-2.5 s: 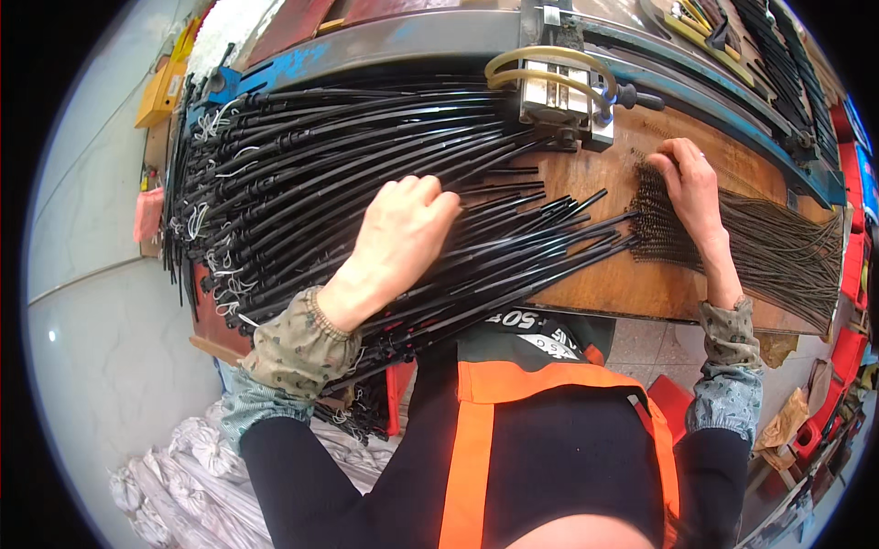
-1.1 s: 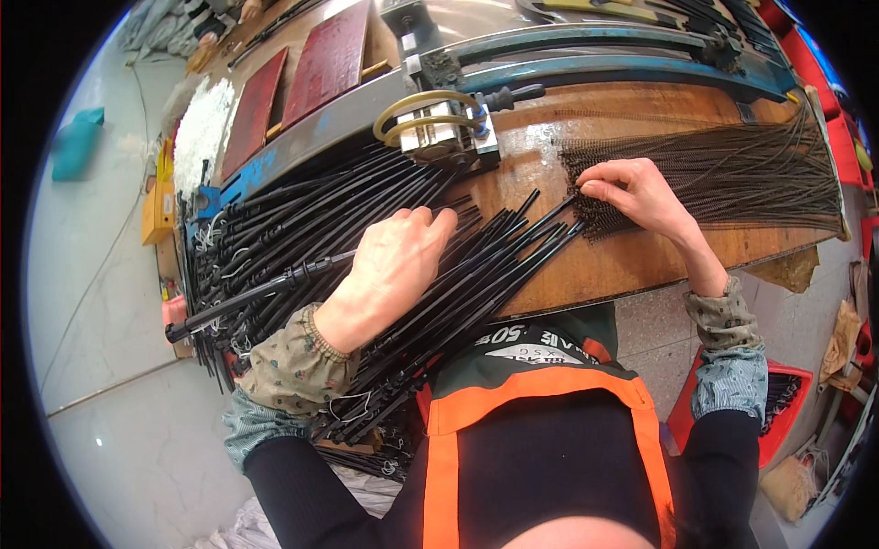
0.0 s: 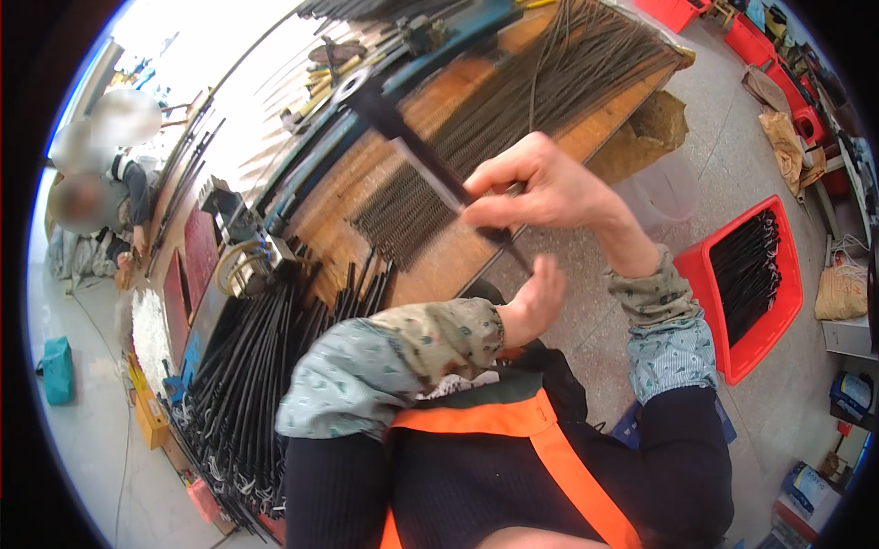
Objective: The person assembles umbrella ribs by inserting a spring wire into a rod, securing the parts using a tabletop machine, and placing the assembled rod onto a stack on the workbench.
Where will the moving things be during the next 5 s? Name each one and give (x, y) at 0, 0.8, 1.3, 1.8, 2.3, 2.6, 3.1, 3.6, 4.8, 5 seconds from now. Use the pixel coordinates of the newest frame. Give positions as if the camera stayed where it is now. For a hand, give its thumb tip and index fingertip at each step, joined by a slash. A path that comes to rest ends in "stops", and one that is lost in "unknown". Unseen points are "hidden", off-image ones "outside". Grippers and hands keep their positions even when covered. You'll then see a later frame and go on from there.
black umbrella rod: (439, 172) (280, 307) (266, 288) (248, 276) (243, 239) (242, 253) (145, 360) (196, 475) hidden hidden
left hand: (542, 308)/(549, 290) (315, 286)/(321, 258) (324, 252)/(311, 245) (344, 220)/(337, 217) (305, 198)/(299, 185) (316, 207)/(313, 198) (160, 339)/(157, 328) (206, 507)/(208, 505) (273, 319)/(270, 306) (284, 339)/(278, 318)
right hand: (469, 220)/(461, 205) (381, 226)/(377, 213) (388, 204)/(357, 179) (408, 175)/(381, 161) (389, 148)/(366, 118) (398, 154)/(375, 135) (411, 150)/(405, 139) (415, 180)/(414, 172) (381, 214)/(377, 208) (382, 228)/(375, 218)

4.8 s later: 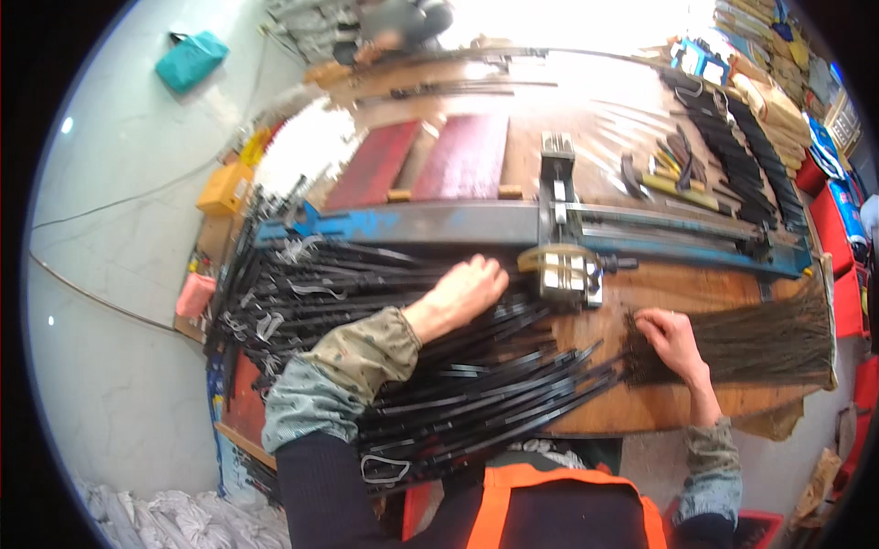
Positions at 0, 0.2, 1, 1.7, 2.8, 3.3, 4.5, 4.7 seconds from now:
black umbrella rod: hidden (414, 292) (498, 352) (670, 255) (499, 216) (380, 145) (441, 197) (440, 198)
long coiled spring wire: hidden hidden (743, 347) (771, 336) (696, 268) (628, 133) (657, 226) (653, 226)
left hand: (480, 290)/(489, 279) (478, 315)/(492, 296) (587, 361)/(609, 333) (668, 281)/(680, 272) (579, 252)/(584, 239) (411, 140)/(401, 136) (527, 206)/(511, 197) (529, 207)/(514, 203)
right hand: (642, 322)/(641, 315) (638, 332)/(637, 320) (668, 350)/(663, 331) (743, 307)/(758, 288) (677, 273)/(679, 251) (593, 193)/(585, 188) (717, 228)/(720, 227) (714, 226)/(719, 225)

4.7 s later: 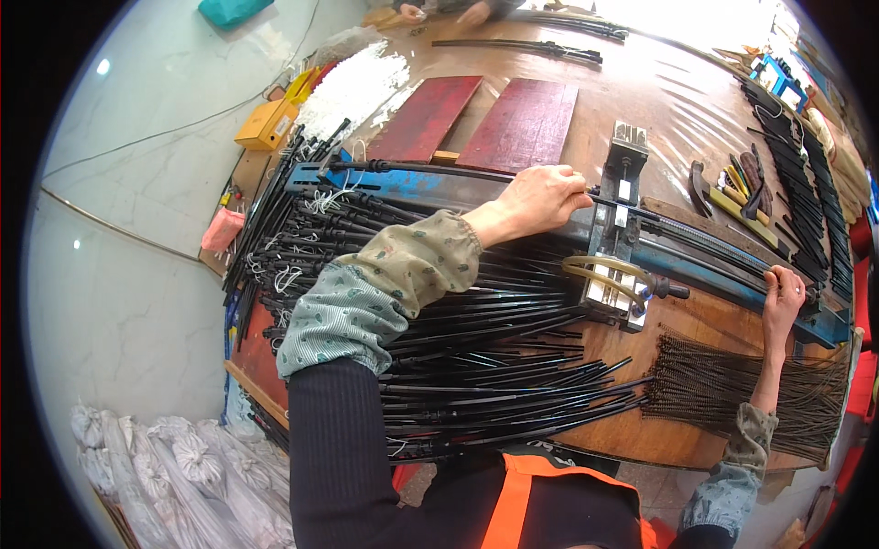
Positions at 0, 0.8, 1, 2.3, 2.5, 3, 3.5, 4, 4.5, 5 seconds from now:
black umbrella rod: (494, 174) (510, 176) (493, 174) (533, 51) stops
black umbrella rod: hidden hidden hidden hidden hidden hidden (504, 321) (519, 317) (684, 285) (687, 282)
long coiled spring wire: (711, 250) (693, 238) hidden hidden hidden hidden hidden hidden hidden hidden
long coiled spring wire: hidden hidden hidden hidden hidden hidden (754, 398) (745, 417) (791, 395) (797, 387)
left hand: (591, 202)/(575, 194) (595, 206)/(584, 196) (587, 196)/(571, 191) (512, 264)/(504, 255) (515, 262)/(513, 253) (482, 266)/(503, 260) (582, 356)/(581, 340) (616, 369)/(623, 357) (696, 315)/(707, 306) (712, 315)/(723, 307)
right hand: (771, 270)/(776, 270) (756, 279)/(757, 265) (723, 285)/(724, 275) (676, 322)/(685, 325) (678, 327)/(687, 320) (666, 349)/(675, 341) (666, 369)/(668, 357) (676, 390)/(678, 358) (752, 364)/(786, 341) (771, 358)/(799, 336)

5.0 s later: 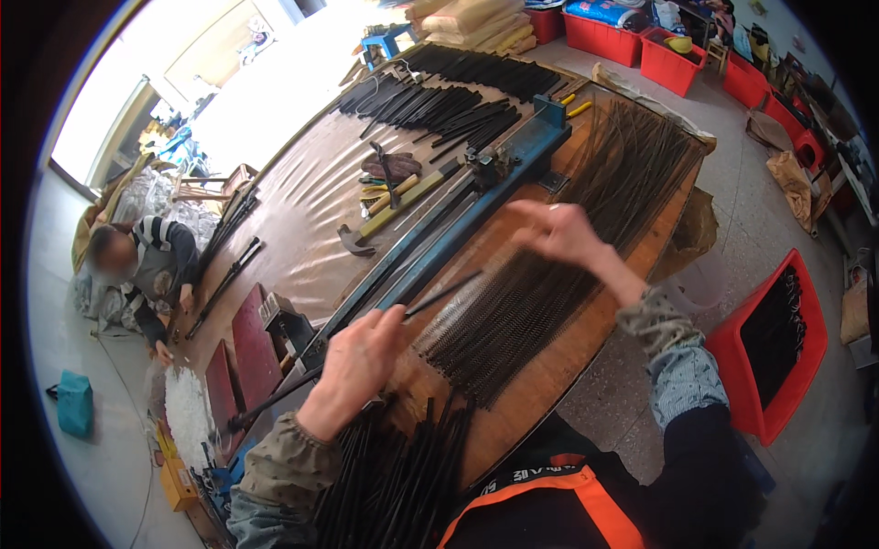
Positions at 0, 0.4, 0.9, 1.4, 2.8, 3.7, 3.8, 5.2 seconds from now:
black umbrella rod: (350, 354) (320, 381) (327, 379) (353, 385) (372, 377) (309, 416) (302, 421) (220, 465)
long coiled spring wire: (563, 213) (502, 229) (539, 222) (561, 219) (579, 240) (471, 301) (457, 301) (239, 271)
left hand: (400, 332)/(397, 319) (383, 356)/(382, 339) (386, 370)/(394, 346) (400, 387)/(420, 358) (415, 394)/(435, 356) (332, 409)/(331, 382) (325, 413)/(323, 387) (224, 448)/(217, 442)
right hand: (516, 242)/(505, 201) (479, 266)/(466, 248) (489, 299)/(469, 261) (565, 153)/(568, 142) (576, 150)/(582, 151) (422, 350)/(408, 327) (428, 343)/(411, 317) (286, 341)/(287, 334)

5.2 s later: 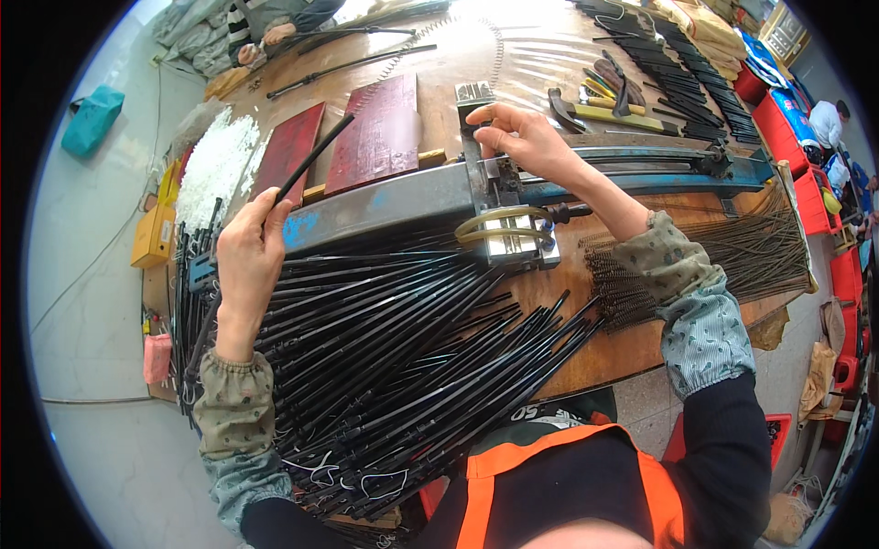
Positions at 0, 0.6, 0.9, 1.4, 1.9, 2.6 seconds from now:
black umbrella rod: (261, 220) (265, 229) (332, 202) (359, 189) (383, 180) (393, 168)
long coiled spring wire: (488, 34) (457, 68) (571, 151) (603, 156) (557, 153) hidden
left hand: (287, 200)/(279, 187) (290, 211)/(284, 198) (388, 187)/(383, 177) (460, 170)/(448, 171) (452, 168)/(438, 171) (431, 157)/(422, 156)
right hand: (477, 134)/(474, 130) (483, 147)/(486, 153) (666, 144)/(662, 142) (673, 150)/(679, 150) (624, 217)/(620, 199) (610, 217)/(613, 215)

